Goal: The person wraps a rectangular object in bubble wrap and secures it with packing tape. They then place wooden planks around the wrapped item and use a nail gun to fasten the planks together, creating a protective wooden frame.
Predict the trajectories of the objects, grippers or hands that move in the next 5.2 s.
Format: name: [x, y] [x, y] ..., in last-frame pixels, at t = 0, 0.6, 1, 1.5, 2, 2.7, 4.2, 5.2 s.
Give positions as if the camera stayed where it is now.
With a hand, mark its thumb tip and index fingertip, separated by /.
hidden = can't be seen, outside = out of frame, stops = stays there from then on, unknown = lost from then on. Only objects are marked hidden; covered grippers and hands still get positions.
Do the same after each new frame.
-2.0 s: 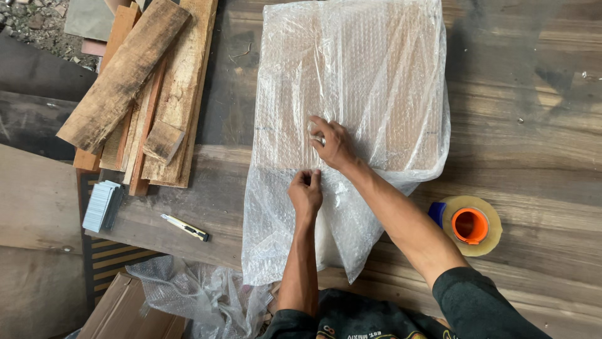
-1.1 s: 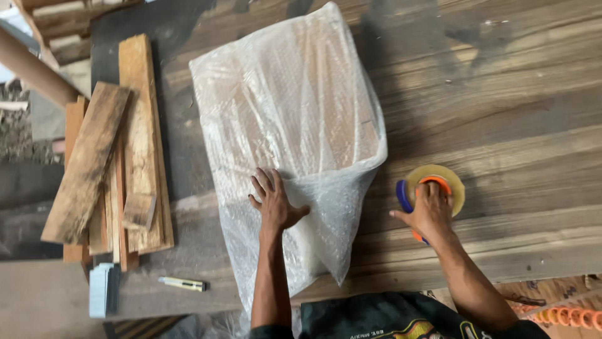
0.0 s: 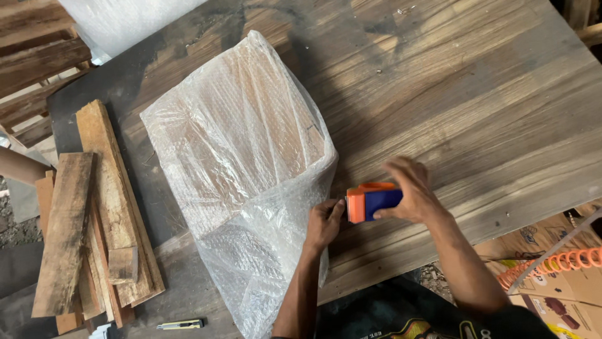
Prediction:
bubble-wrapped rectangular package: [245, 160] [245, 160] [245, 160] [245, 160] [245, 160] [236, 149] [233, 156] [234, 162]
orange and blue packing tape dispenser: [378, 201] [398, 151] [386, 138] [369, 131] [370, 131] [381, 129] [390, 140] [384, 149]
left hand: [342, 202]/[344, 213] [222, 213]/[231, 211] [236, 201]/[237, 202] [243, 198]/[209, 201] [273, 176]/[251, 166] [346, 159]/[332, 151] [328, 185]/[322, 173] [316, 179]/[298, 162]
right hand: [371, 218]/[382, 165] [394, 164]/[387, 133] [381, 153]/[383, 125] [363, 145]/[368, 120] [365, 145]/[368, 121] [378, 152]/[372, 126] [371, 161]/[382, 139] [309, 148]/[318, 151]

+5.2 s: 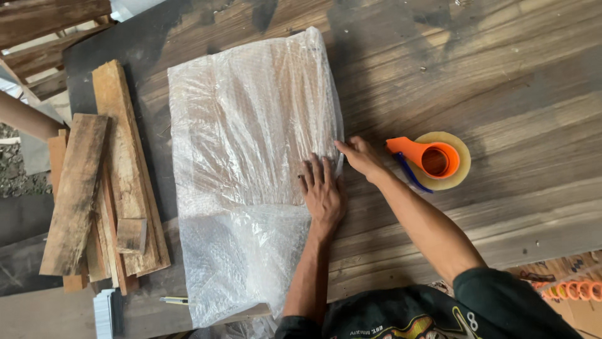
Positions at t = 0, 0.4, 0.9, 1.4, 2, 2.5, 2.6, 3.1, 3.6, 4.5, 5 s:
bubble-wrapped rectangular package: [255, 147] [257, 148] [264, 148] [301, 128] [306, 123] [311, 122] [311, 123] [301, 114] [291, 117] stops
orange and blue packing tape dispenser: [433, 161] [433, 161] [433, 161] [433, 161] [433, 161] [433, 161] [433, 161] [433, 161] [451, 167] [361, 255] [351, 276]
left hand: [339, 177]/[323, 156] [349, 190]/[320, 174] [349, 198]/[329, 183] [368, 210]/[358, 189] [334, 195]/[322, 168] [346, 194]/[337, 171] [344, 195]/[336, 169] [333, 189]/[337, 158] [329, 186]/[323, 163] [347, 249]/[348, 220] [351, 264]/[357, 261]
right hand: [335, 141]/[343, 144] [347, 141]/[352, 141] [356, 146]/[364, 147] [403, 158]/[403, 166] [342, 207]/[341, 206] [359, 217]/[356, 204] [360, 210]/[355, 205] [344, 192]/[341, 191] [424, 196]/[448, 156] [394, 262]/[379, 226] [386, 278]/[379, 240]

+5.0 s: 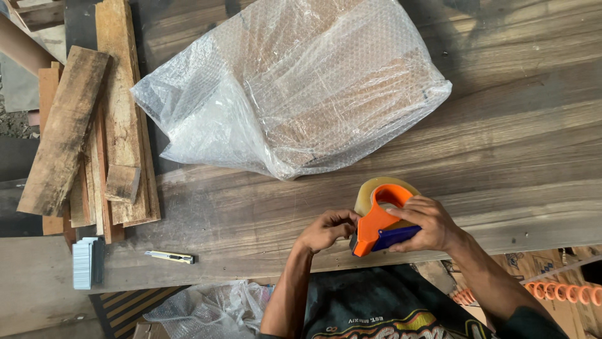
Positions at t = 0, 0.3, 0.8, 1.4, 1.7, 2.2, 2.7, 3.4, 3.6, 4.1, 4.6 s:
orange and blue packing tape dispenser: [387, 216] [385, 216] [388, 213] [385, 212] [384, 214] [382, 220] [372, 222] [364, 224] [366, 226] stops
left hand: [355, 231]/[362, 229] [353, 226]/[356, 215] [328, 208]/[330, 200] [357, 235]/[358, 232] [359, 237]/[358, 233] [348, 229]/[347, 234] [338, 235]/[337, 239] [333, 240]/[328, 227] [335, 240]/[330, 232] [339, 238]/[344, 236] [341, 235]/[343, 238]
right hand: [389, 247]/[388, 210] [386, 250]/[385, 209] [391, 243]/[393, 206] [386, 250]/[393, 217] [386, 250]/[390, 216] [392, 254]/[387, 211] [378, 251]/[375, 215] [371, 255]/[368, 216] [373, 257]/[368, 217] [375, 253]/[368, 215] [380, 253]/[369, 214]

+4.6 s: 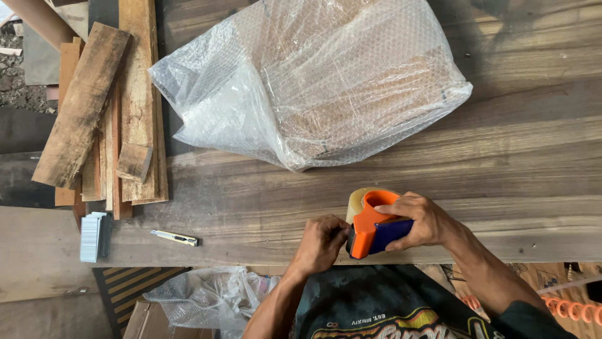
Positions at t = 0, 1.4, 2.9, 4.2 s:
bubble-wrapped rectangular package: [330, 68] [330, 68] [343, 72] [337, 61]
orange and blue packing tape dispenser: [379, 221] [392, 181] [484, 166] [430, 161]
left hand: [349, 229]/[350, 232] [302, 160]/[299, 159] [344, 161]/[346, 134] [359, 152]/[369, 127]
right hand: [386, 250]/[378, 210] [372, 197]/[387, 175] [460, 181]/[483, 155] [401, 177]/[420, 162]

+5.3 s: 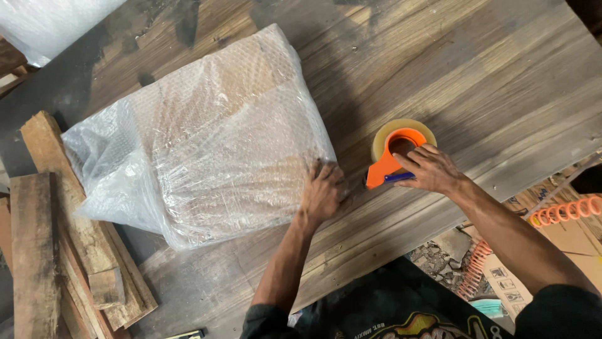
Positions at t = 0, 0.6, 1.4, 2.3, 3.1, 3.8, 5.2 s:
bubble-wrapped rectangular package: [219, 146] [209, 152] [210, 155] [204, 175] [212, 181] [213, 188] [191, 192]
orange and blue packing tape dispenser: [400, 153] [391, 170] [396, 140] stops
left hand: [351, 199]/[346, 185] [341, 193]/[342, 186] [332, 191]/[320, 165] [286, 256]/[272, 244] [218, 222]/[180, 232] [278, 192]/[246, 179] [303, 188]/[288, 162]
right hand: [395, 184]/[394, 157] [374, 194]/[380, 168] [360, 168]/[371, 149] [294, 145]/[318, 100] [317, 222]/[339, 201] [292, 270]/[301, 221] [348, 174]/[354, 168]

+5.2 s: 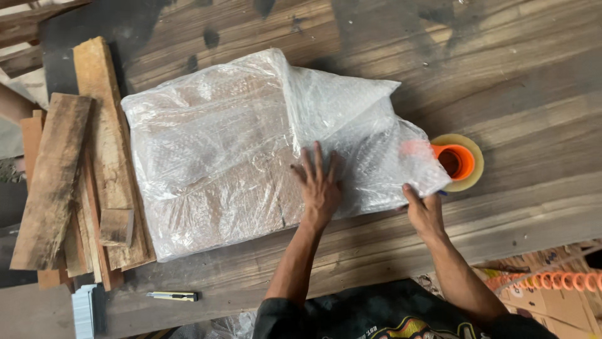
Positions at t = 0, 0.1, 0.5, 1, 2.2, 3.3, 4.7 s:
bubble-wrapped rectangular package: [240, 153] [237, 154] [236, 153] [234, 152] [264, 130] [259, 134] [259, 134]
orange and blue packing tape dispenser: [449, 163] [449, 163] [449, 163] [449, 163] [449, 163] [383, 182] [431, 139]
left hand: [340, 183]/[334, 153] [354, 184]/[348, 157] [333, 173]/[326, 157] [343, 148]/[320, 131] [341, 185]/[327, 157] [362, 208]/[335, 184] [361, 172]/[354, 158]
right hand: [398, 181]/[402, 177] [401, 179]/[402, 183] [369, 145]/[368, 151] [323, 121]/[324, 107] [370, 224]/[384, 211] [370, 190]/[369, 174] [404, 158]/[420, 138]

